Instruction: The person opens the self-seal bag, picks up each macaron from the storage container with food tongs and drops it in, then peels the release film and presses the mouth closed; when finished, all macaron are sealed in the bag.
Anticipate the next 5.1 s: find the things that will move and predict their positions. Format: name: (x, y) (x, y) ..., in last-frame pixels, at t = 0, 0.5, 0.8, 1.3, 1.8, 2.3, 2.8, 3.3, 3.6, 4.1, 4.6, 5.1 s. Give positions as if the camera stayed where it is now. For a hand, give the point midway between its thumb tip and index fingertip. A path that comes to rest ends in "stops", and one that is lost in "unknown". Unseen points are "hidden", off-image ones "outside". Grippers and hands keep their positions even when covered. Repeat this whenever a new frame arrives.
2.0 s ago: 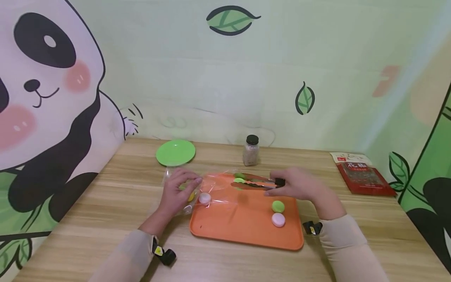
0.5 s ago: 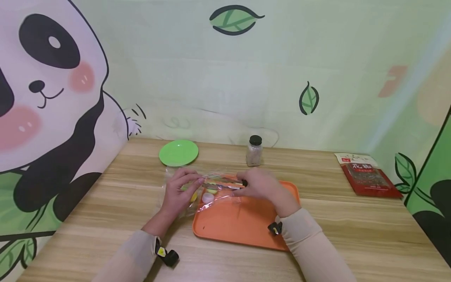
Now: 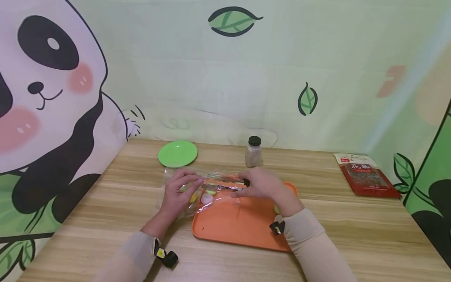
metal food tongs with black handle: (230, 184) (246, 183) (261, 183) (295, 195) (305, 201) (305, 201) (304, 204) (306, 200) (305, 199) (280, 189) (290, 197) (252, 185)
green macaron: (277, 209) (277, 209) (277, 209) (277, 209) (277, 209) (280, 202) (279, 202) (282, 190) (281, 189) (268, 204) (266, 194) (229, 184)
right hand: (236, 188) (251, 190) (264, 190) (292, 200) (302, 206) (300, 204) (299, 207) (300, 204) (299, 203) (278, 194) (285, 200) (255, 190)

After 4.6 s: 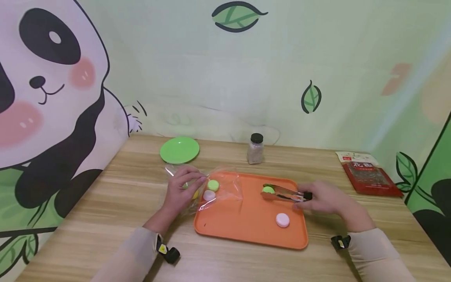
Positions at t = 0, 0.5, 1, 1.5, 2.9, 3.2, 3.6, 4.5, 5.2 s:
metal food tongs with black handle: (292, 195) (254, 183) (227, 188) (231, 187) (298, 206) (305, 211) (306, 205) (307, 202) (304, 201)
green macaron: (268, 191) (231, 181) (206, 188) (203, 199) stops
pink macaron: (283, 220) (283, 220) (283, 220) (283, 220) (283, 220) (282, 218) (281, 211) (280, 205) (278, 197)
right hand: (286, 198) (257, 188) (235, 191) (236, 191) (294, 208) (298, 210) (299, 205) stops

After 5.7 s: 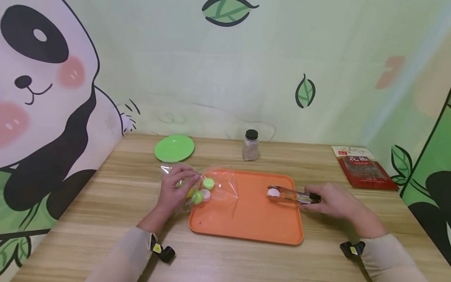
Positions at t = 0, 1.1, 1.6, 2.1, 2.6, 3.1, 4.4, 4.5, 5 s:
metal food tongs with black handle: (299, 197) (298, 196) (297, 197) (269, 191) (236, 179) (218, 181) (224, 182) (225, 182) (235, 182)
pink macaron: (273, 193) (272, 192) (271, 193) (244, 189) (214, 179) hidden (198, 186) stops
right hand: (295, 199) (294, 199) (293, 200) (268, 194) (242, 183) (224, 185) (228, 183) (232, 184) (240, 185)

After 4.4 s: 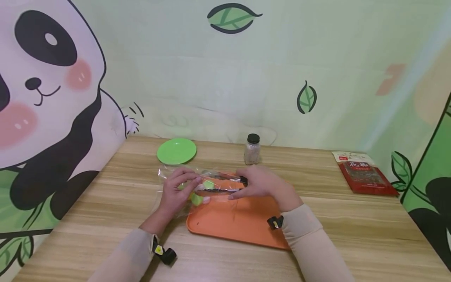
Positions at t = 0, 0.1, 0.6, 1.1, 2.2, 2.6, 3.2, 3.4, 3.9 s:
metal food tongs with black handle: (226, 184) (228, 184) (237, 184) (298, 177) (324, 186) (326, 187) (337, 198) stops
clear self-seal bag with macarons: (197, 192) (198, 192) (198, 192) (200, 194) (207, 192) (208, 191) (208, 161) (214, 148) (217, 155)
green macaron: (209, 185) (209, 185) (209, 185) (209, 185) (210, 186) (210, 185) (201, 175) (215, 167) (233, 169)
green macaron: (197, 199) (197, 199) (197, 199) (197, 199) (199, 198) (199, 199) (192, 178) (205, 166) (223, 172)
pink macaron: (200, 187) (200, 187) (200, 187) (200, 187) (201, 187) (200, 188) (212, 181) (224, 163) (240, 161)
left hand: (200, 177) (200, 177) (200, 177) (203, 177) (224, 168) (221, 167) (203, 133) (203, 117) (211, 119)
right hand: (230, 185) (233, 186) (242, 188) (292, 184) (313, 183) (315, 179) (273, 169) (263, 153) (247, 131)

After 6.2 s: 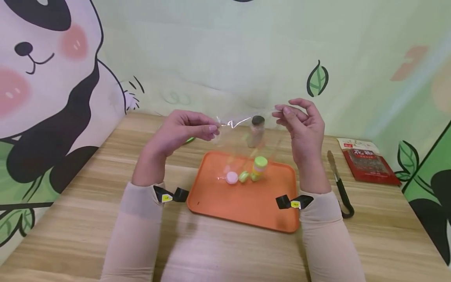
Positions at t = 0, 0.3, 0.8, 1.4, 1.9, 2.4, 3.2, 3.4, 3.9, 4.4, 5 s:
clear self-seal bag with macarons: (245, 151) (242, 148) (238, 156) (238, 165) stops
green macaron: (244, 177) (244, 177) (245, 179) (248, 184) stops
pink macaron: (232, 178) (232, 177) (233, 182) (244, 195) stops
left hand: (213, 129) (214, 123) (222, 126) (226, 127) (226, 126) (228, 129) (227, 126) (227, 125) (226, 127) (229, 128) (225, 125)
right hand: (280, 109) (263, 113) (225, 123) (228, 122) (228, 123) (231, 123) (230, 122) (229, 122) (228, 123) (232, 123) (227, 123)

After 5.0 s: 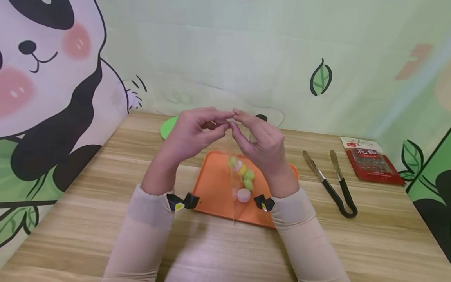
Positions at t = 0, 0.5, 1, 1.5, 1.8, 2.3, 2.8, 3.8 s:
left hand: (228, 124) (231, 117) (231, 120) (236, 125) (238, 124) (237, 122) (234, 128) (230, 127)
right hand: (230, 122) (232, 121) (235, 118) (244, 118) (243, 115) (239, 118) (237, 126) (247, 121)

